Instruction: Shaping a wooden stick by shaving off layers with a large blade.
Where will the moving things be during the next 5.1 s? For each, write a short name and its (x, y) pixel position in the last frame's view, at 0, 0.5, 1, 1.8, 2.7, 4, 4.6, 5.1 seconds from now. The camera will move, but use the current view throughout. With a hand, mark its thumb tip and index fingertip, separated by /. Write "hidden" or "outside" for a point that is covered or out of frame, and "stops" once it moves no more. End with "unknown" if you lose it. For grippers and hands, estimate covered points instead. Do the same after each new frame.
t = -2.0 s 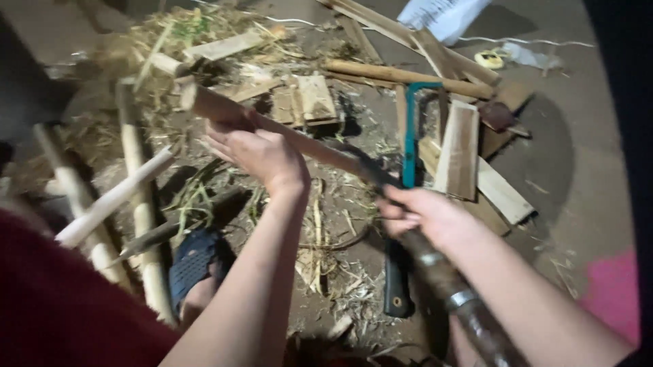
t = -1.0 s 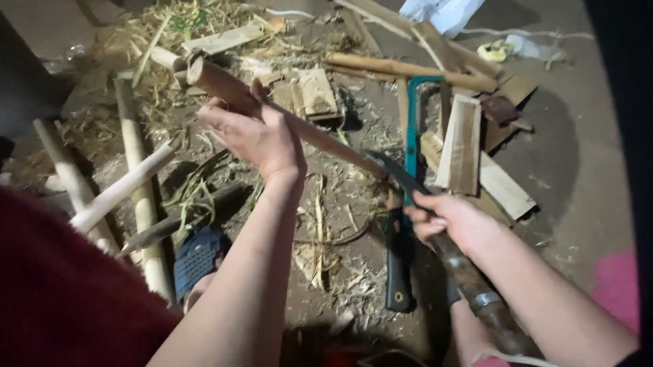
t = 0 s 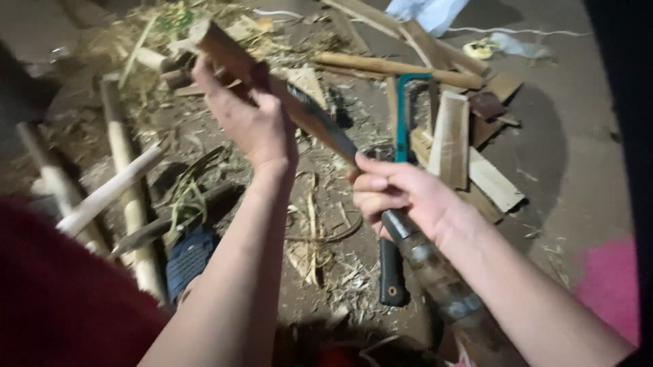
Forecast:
tan wooden stick: (284, 102) (281, 101) (286, 104) (275, 134) (272, 134) (283, 128) (274, 135) (278, 130)
long-handled curved machete: (399, 224) (400, 225) (415, 239) (409, 243) (422, 246) (440, 260) (406, 257) (402, 247)
left hand: (255, 87)/(211, 51) (255, 74)/(215, 53) (249, 83)/(214, 56) (191, 60)/(196, 83) (203, 71)/(196, 83) (202, 53)/(220, 63) (200, 59)/(207, 66) (211, 50)/(209, 51)
right hand: (361, 160)/(362, 168) (366, 166)/(368, 174) (381, 179)/(384, 190) (374, 181)/(379, 195) (383, 186)/(384, 200) (405, 205)/(400, 219) (367, 192)/(365, 199) (370, 190)/(370, 203)

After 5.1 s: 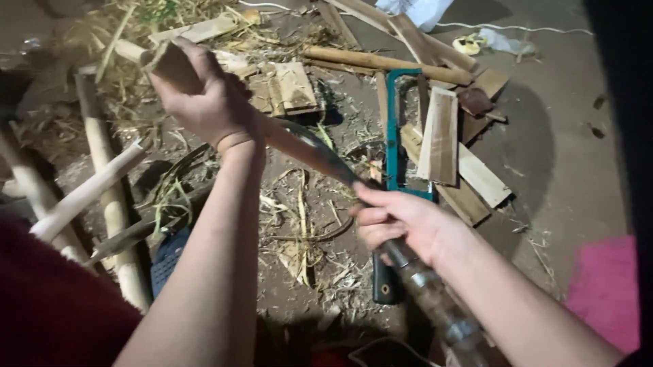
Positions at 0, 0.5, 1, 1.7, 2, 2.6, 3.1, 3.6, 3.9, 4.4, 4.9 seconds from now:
tan wooden stick: (267, 131) (256, 129) (268, 133) (272, 141) (262, 136) (261, 141) (261, 138) (264, 133) (273, 127) (284, 121) (295, 125)
long-handled curved machete: (397, 251) (420, 260) (412, 241) (432, 235) (402, 239) (410, 251) (388, 248) (404, 241) (382, 233) (407, 233) (394, 235)
left hand: (192, 45)/(191, 45) (166, 31)/(170, 51) (181, 70)/(192, 87) (191, 80)/(209, 100) (188, 79)/(187, 92) (197, 78)/(175, 80) (193, 87)/(165, 69) (195, 86)/(145, 74) (181, 51)/(161, 47) (196, 23)/(205, 45) (199, 49)/(194, 50)
right hand: (363, 192)/(364, 205) (382, 197)/(379, 204) (376, 179)/(374, 192) (393, 183)/(397, 193) (362, 175)/(368, 189) (376, 187)/(381, 203) (348, 178)/(352, 197) (360, 175)/(358, 184) (341, 165)/(342, 175) (373, 177)/(370, 180) (364, 176)/(353, 177)

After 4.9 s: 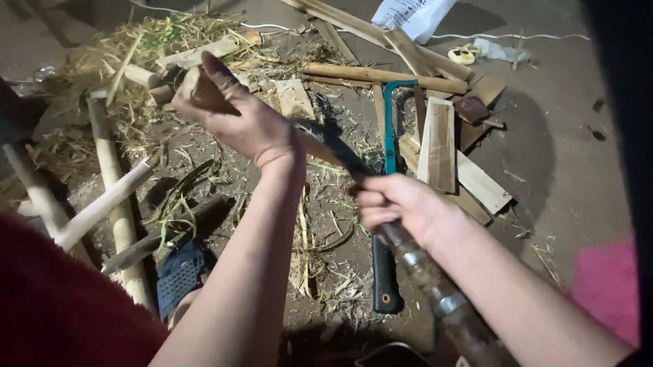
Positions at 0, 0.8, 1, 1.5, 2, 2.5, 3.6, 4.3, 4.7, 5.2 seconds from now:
tan wooden stick: (298, 137) (298, 138) (296, 139) (298, 135) (298, 136) (284, 129) (274, 121) (274, 124) (276, 123) (283, 119)
long-handled curved machete: (399, 240) (384, 213) (383, 213) (385, 209) (397, 187) (393, 229) (406, 235) (399, 243) (398, 243) (415, 240)
left hand: (209, 72)/(205, 73) (212, 79)/(181, 83) (206, 77)/(190, 76) (218, 74)/(203, 75) (220, 75)/(197, 76) (207, 90)/(182, 82) (186, 71)/(203, 71) (180, 80)/(195, 82) (188, 76)/(191, 80) (216, 59)/(192, 75)
right hand: (367, 183)/(357, 184) (338, 128)/(330, 140) (333, 125)/(330, 140) (333, 128)/(336, 142) (344, 75)/(332, 93) (339, 150)/(337, 181) (351, 156)/(345, 188) (328, 149)/(329, 182) (330, 151)/(333, 184) (352, 155)/(354, 189)

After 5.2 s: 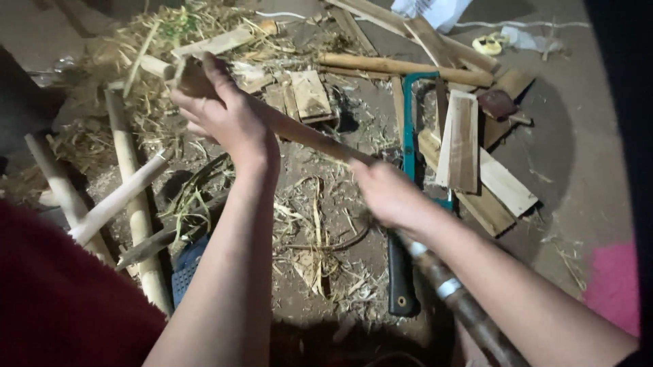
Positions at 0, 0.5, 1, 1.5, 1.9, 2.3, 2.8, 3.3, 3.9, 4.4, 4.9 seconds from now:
tan wooden stick: (282, 124) (279, 134) (287, 144) (300, 116) (325, 55) (326, 112) (298, 125) (294, 117) (293, 122) (308, 110) (296, 111)
long-handled curved machete: (417, 249) (395, 245) (390, 239) (394, 237) (435, 188) (400, 219) (404, 229) (400, 239) (411, 243) (418, 235) (406, 238)
left hand: (211, 63)/(188, 78) (250, 91)/(195, 99) (252, 116)/(214, 139) (265, 85)/(214, 70) (314, 11)/(296, 18) (296, 56)/(288, 84) (267, 73)/(244, 94) (279, 63)/(248, 77) (267, 64)/(234, 75) (292, 75)/(282, 85) (282, 74)/(260, 78)
right hand: (353, 161)/(355, 196) (345, 192)/(348, 206) (350, 188)/(352, 202) (349, 175)/(357, 194) (390, 127)/(393, 149) (350, 148)/(358, 177) (346, 175)/(358, 198) (343, 179)/(353, 203) (361, 184)/(368, 202) (372, 176)/(376, 198) (346, 174)/(353, 203)

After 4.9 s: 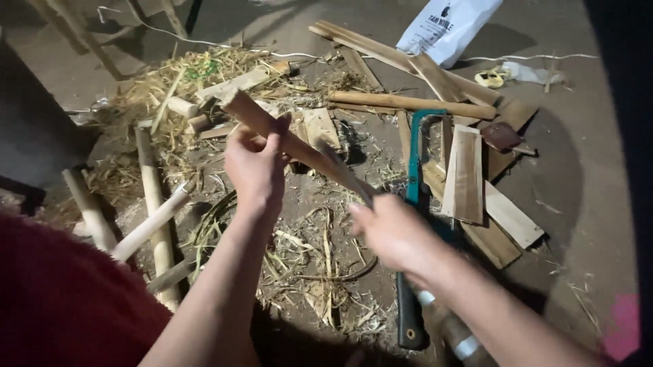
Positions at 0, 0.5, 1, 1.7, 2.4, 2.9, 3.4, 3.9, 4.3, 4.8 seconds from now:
tan wooden stick: (304, 152) (300, 147) (298, 156) (299, 152) (326, 139) (318, 150) (306, 149) (293, 142) (296, 137) (301, 142)
long-handled curved machete: (413, 277) (408, 275) (409, 279) (409, 279) (442, 267) (438, 296) (429, 284) (416, 275) (420, 265) (416, 270)
left hand: (290, 120)/(271, 122) (279, 119)/(261, 117) (274, 121)/(257, 123) (273, 125)/(265, 116) (300, 91)/(303, 94) (303, 107)/(285, 93) (286, 111)/(265, 106) (286, 110)/(268, 98) (283, 115)/(270, 96) (281, 122)/(264, 118)
right hand: (352, 210)/(360, 238) (345, 207)/(347, 228) (350, 210)/(346, 242) (354, 215)/(361, 242) (404, 221)/(392, 224) (387, 228)/(380, 241) (374, 207)/(366, 230) (358, 207)/(355, 236) (363, 197)/(351, 222) (356, 202)/(352, 232)

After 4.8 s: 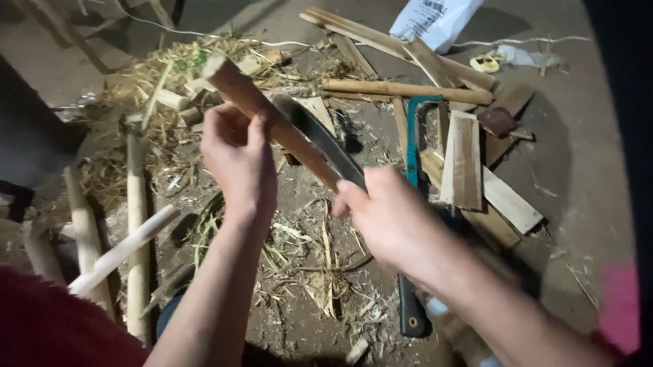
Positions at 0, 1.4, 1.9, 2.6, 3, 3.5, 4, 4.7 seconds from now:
tan wooden stick: (286, 134) (299, 145) (298, 144) (293, 145) (302, 141) (291, 155) (289, 161) (307, 154)
long-handled curved machete: (406, 260) (429, 289) (430, 286) (421, 279) (429, 280) (433, 291) (433, 288) (429, 279)
left hand: (264, 114)/(246, 109) (267, 112)/(250, 102) (276, 108)/(254, 97) (290, 101)/(252, 116) (294, 103)/(274, 98) (264, 104)/(236, 115) (275, 105)/(237, 124) (303, 125)/(289, 125)
right hand: (343, 194)/(340, 224) (389, 239)/(385, 250) (384, 236)/(386, 247) (365, 210)/(358, 222) (391, 230)/(390, 237) (380, 238)/(386, 249) (388, 236)/(395, 244) (375, 213)/(370, 229)

